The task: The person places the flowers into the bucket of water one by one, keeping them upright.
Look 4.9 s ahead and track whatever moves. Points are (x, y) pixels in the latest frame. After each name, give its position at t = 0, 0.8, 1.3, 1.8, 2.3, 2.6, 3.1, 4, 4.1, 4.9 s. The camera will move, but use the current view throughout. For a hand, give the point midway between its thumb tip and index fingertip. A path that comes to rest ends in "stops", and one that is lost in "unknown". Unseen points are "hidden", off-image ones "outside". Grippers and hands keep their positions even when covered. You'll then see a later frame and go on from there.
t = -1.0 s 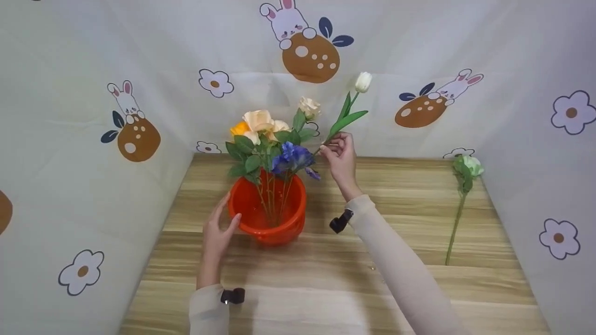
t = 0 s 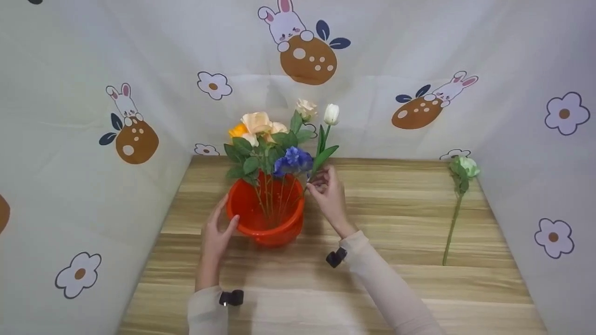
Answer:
white tulip: (319, 160) (299, 181) stops
right hand: (309, 180) (299, 191) (319, 191) (367, 182) (410, 177) (432, 178) (455, 191) (452, 210) (451, 210) (445, 203)

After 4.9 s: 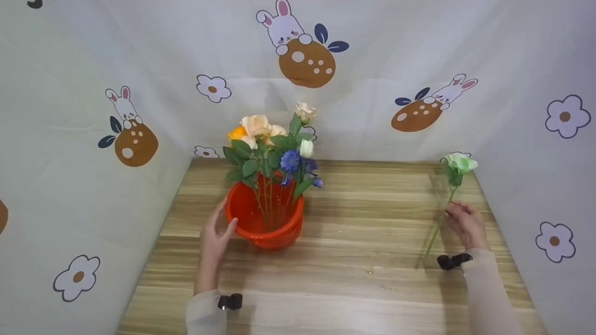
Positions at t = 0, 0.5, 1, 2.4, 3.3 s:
pale green rose: (450, 198) (441, 181) (412, 160) (303, 171) (297, 189)
right hand: (445, 206) (434, 188) (402, 168) (296, 183) (313, 204)

